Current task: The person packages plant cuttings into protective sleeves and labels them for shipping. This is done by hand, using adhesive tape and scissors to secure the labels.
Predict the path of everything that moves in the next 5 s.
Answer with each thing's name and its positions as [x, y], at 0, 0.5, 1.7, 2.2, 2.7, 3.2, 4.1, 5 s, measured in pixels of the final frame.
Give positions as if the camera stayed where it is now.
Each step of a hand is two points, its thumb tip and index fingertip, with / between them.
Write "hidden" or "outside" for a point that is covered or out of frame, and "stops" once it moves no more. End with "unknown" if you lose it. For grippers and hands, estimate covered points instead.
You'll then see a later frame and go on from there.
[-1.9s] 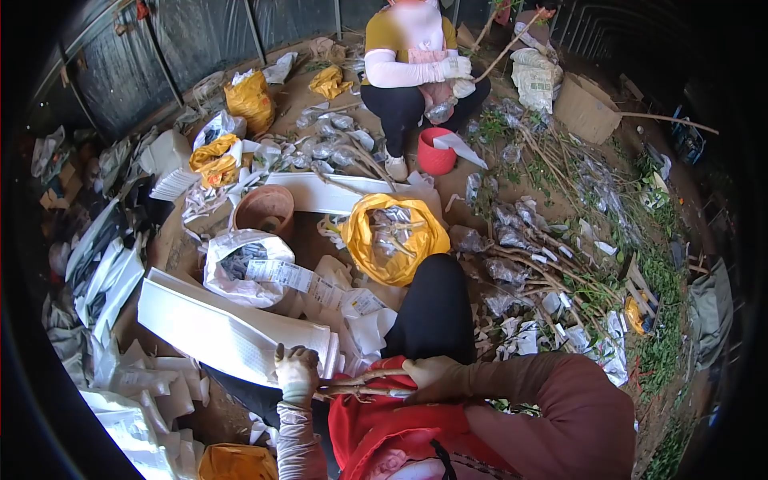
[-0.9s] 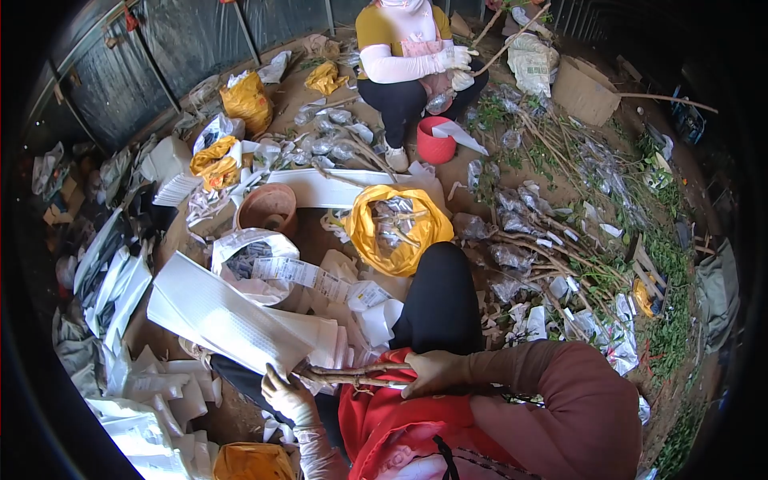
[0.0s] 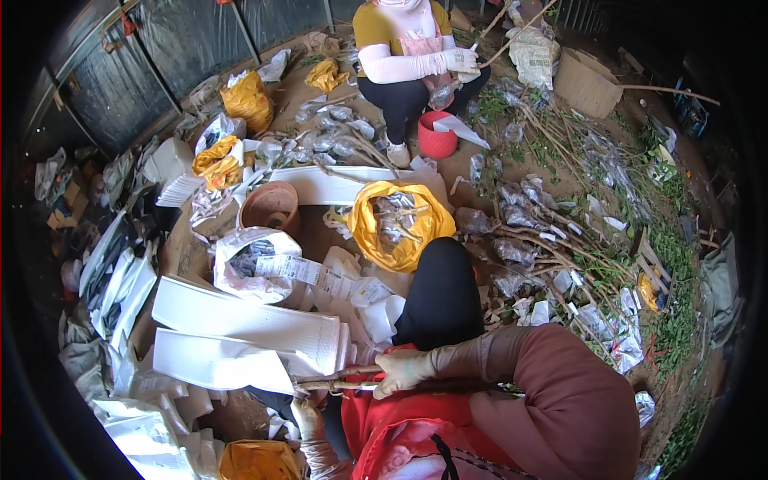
woody plant cutting with wrapped roots: [344, 379] [332, 399] [373, 386] [376, 395] [376, 388] [333, 390] hidden hidden
long white bubble mailer: [221, 362] [223, 387] [228, 388] [243, 376] [246, 375] [251, 371] [253, 399] [272, 396]
left hand: [313, 391]/[314, 388] [282, 406]/[256, 403] [295, 405]/[282, 400] [303, 406]/[278, 402] [305, 407]/[283, 399] [308, 400]/[277, 389] [325, 418]/[310, 410] [350, 432]/[338, 414]
right hand: [379, 396]/[389, 369] [371, 411]/[374, 386] [463, 367]/[463, 321] [487, 416]/[464, 386] [489, 398]/[468, 376] [372, 393]/[352, 391] [320, 422]/[305, 422] [344, 399]/[338, 394]

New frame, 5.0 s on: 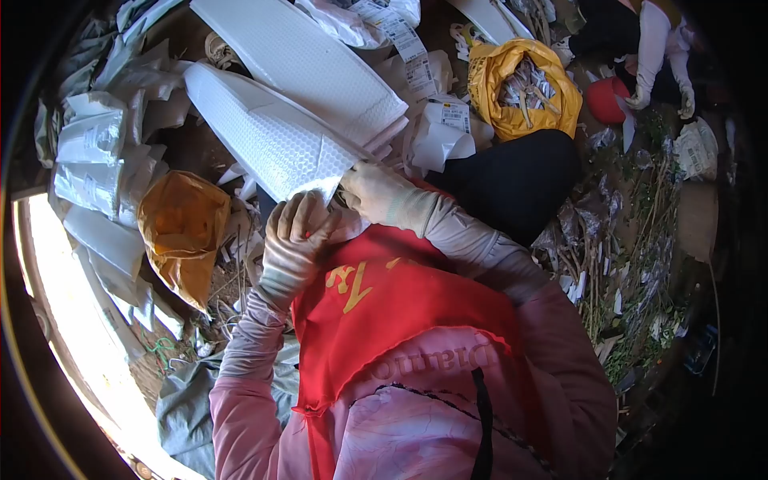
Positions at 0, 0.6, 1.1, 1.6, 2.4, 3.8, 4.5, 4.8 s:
long white bubble mailer: [270, 134] [285, 135] [284, 136] [278, 126] [250, 101] [265, 173] [250, 152] [259, 145]
left hand: [325, 241]/[334, 211] [336, 221]/[335, 203] [334, 215]/[332, 194] [319, 203]/[319, 186] [263, 174]/[262, 158] [279, 249]/[280, 257] [322, 203]/[313, 178] [292, 185]/[268, 160]
right hand: [350, 197]/[346, 186] [353, 221]/[350, 212] [339, 226]/[336, 221] [339, 226]/[332, 214] [450, 160]/[442, 148] [340, 200]/[349, 202] [328, 196]/[331, 202] [449, 92]/[459, 86]

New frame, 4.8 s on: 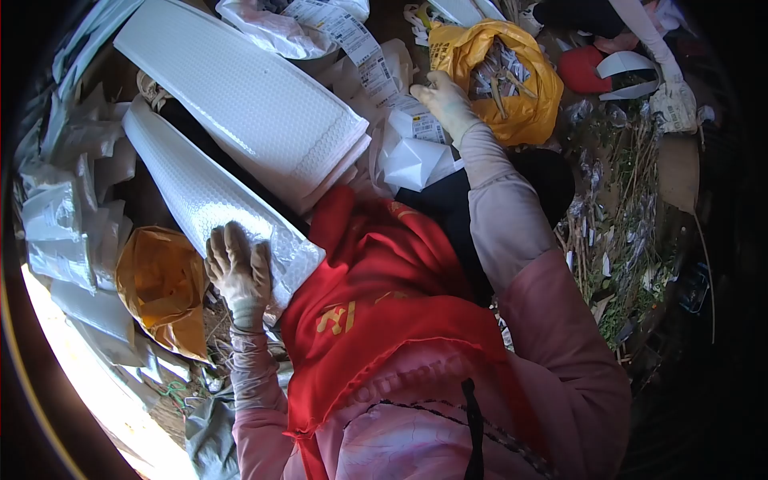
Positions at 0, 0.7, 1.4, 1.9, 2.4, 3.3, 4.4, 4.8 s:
long white bubble mailer: [214, 204] [209, 213] [209, 213] [194, 214] [199, 214] [192, 251] [43, 213] hidden
strip of shipping labels: [362, 54] [361, 66] [337, 66] [348, 49] stops
single printed shipping label: [420, 122] [428, 160] [392, 122] [353, 86] [205, 178] [171, 239] hidden hidden
long white bubble mailer: [246, 102] [246, 102] [246, 102] [246, 102] [246, 102] [246, 102] [246, 102] [244, 70]
left hand: [259, 247]/[227, 224] [401, 128]/[413, 132] [371, 136]/[383, 138] [336, 245]/[315, 250] [377, 258]/[379, 231] [201, 273]/[211, 259] [136, 207]/[121, 193] [315, 156]/[300, 116]
right hand: [413, 98]/[424, 86] [464, 159]/[468, 137] [549, 215]/[565, 198] [242, 92]/[229, 43] [191, 231]/[178, 203] [239, 321]/[223, 264] [428, 91]/[432, 94] [481, 84]/[486, 79]

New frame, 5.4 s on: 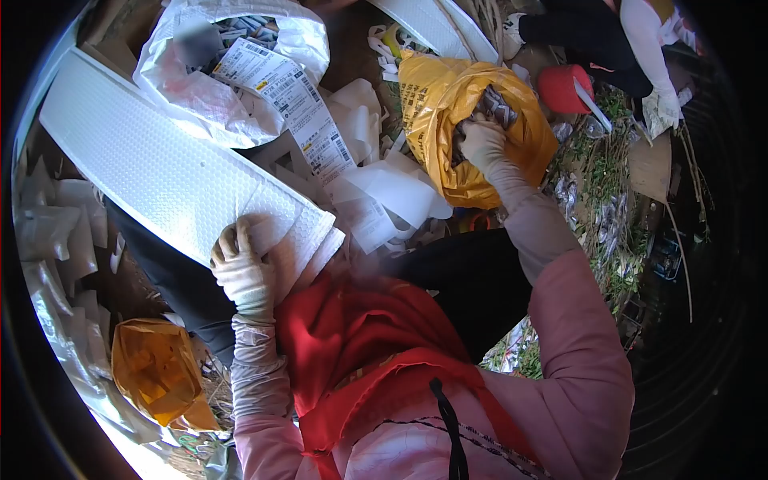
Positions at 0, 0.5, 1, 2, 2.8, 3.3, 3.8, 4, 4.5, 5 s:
long white bubble mailer: [180, 174] [178, 172] [156, 174] [153, 209] [173, 214] [175, 215] [174, 243] [160, 273] [155, 303] [154, 308]
woody plant cutting with wrapped roots: hidden hidden hidden hidden [540, 269] [546, 266] [501, 365] [411, 402] [391, 394] [364, 384]
left hand: [260, 251]/[242, 217] [260, 251]/[240, 219] [258, 260]/[242, 222] [272, 312]/[235, 275] [195, 336]/[174, 308] [216, 331]/[196, 300] [242, 344]/[226, 324] [249, 372]/[233, 355] [262, 379]/[249, 359] [259, 378]/[223, 370]
right hand: [465, 136]/[470, 128] [473, 104]/[468, 95] [240, 40]/[251, 36] [245, 273]/[241, 261] [544, 274]/[560, 274] [541, 266]/[540, 265] [501, 384]/[500, 364] [422, 410]/[408, 397] [397, 404]/[385, 389] [374, 397]/[361, 380]

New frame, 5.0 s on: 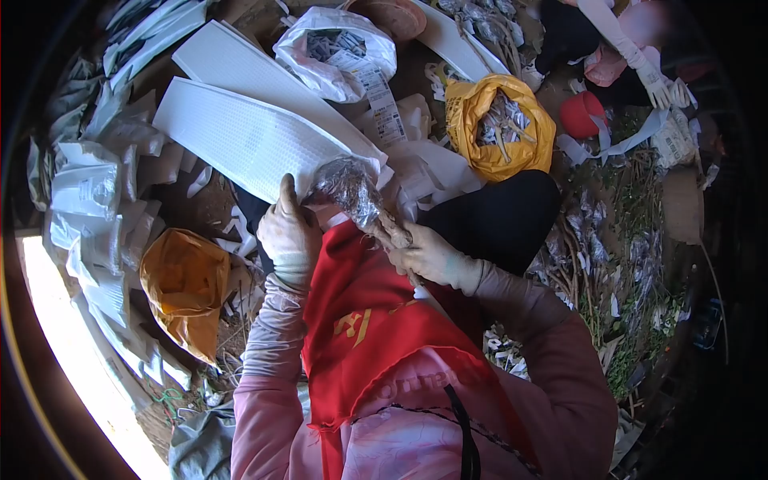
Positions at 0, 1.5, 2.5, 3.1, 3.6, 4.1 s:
long white bubble mailer: [252, 142] [228, 158] [237, 173] [266, 173] [251, 163] [216, 145]
woody plant cutting with wrapped roots: [386, 228] [366, 244] [421, 275] [447, 257] [431, 264] [374, 242]
left hand: [301, 211]/[283, 176] [279, 206]/[262, 178] [353, 270]/[362, 224] [413, 272]/[442, 227] [407, 254]/[407, 245] [359, 237]/[361, 199]
right hand: [392, 259]/[384, 243] [329, 232]/[332, 227] [542, 297]/[546, 291] [540, 293]/[555, 291] [524, 330]/[513, 302] [489, 334]/[480, 314]

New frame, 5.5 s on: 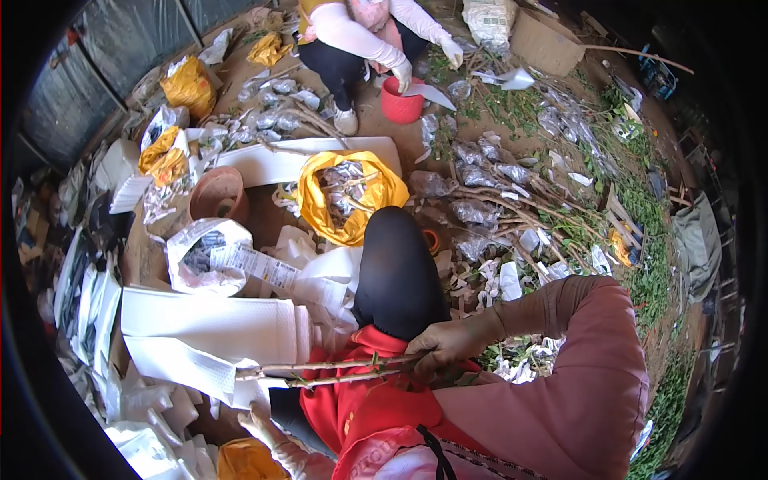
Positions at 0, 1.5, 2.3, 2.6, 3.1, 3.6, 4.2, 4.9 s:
long white bubble mailer: [194, 366] [218, 415] [218, 417] [208, 430] [200, 433] [227, 420] [216, 393] [224, 390]
left hand: [250, 404]/[242, 403] [303, 417]/[297, 406] [299, 411]/[290, 408] [246, 445]/[236, 438] [241, 466]/[239, 464] [293, 441]/[287, 443] [254, 422]/[265, 418] [289, 303]/[302, 291]
right hand: [420, 375]/[415, 377] [258, 371]/[253, 375] [308, 415]/[305, 414] [326, 331]/[308, 319] [258, 408]/[259, 401] [291, 393]/[291, 386] [274, 369]/[280, 357] [319, 310]/[301, 293]

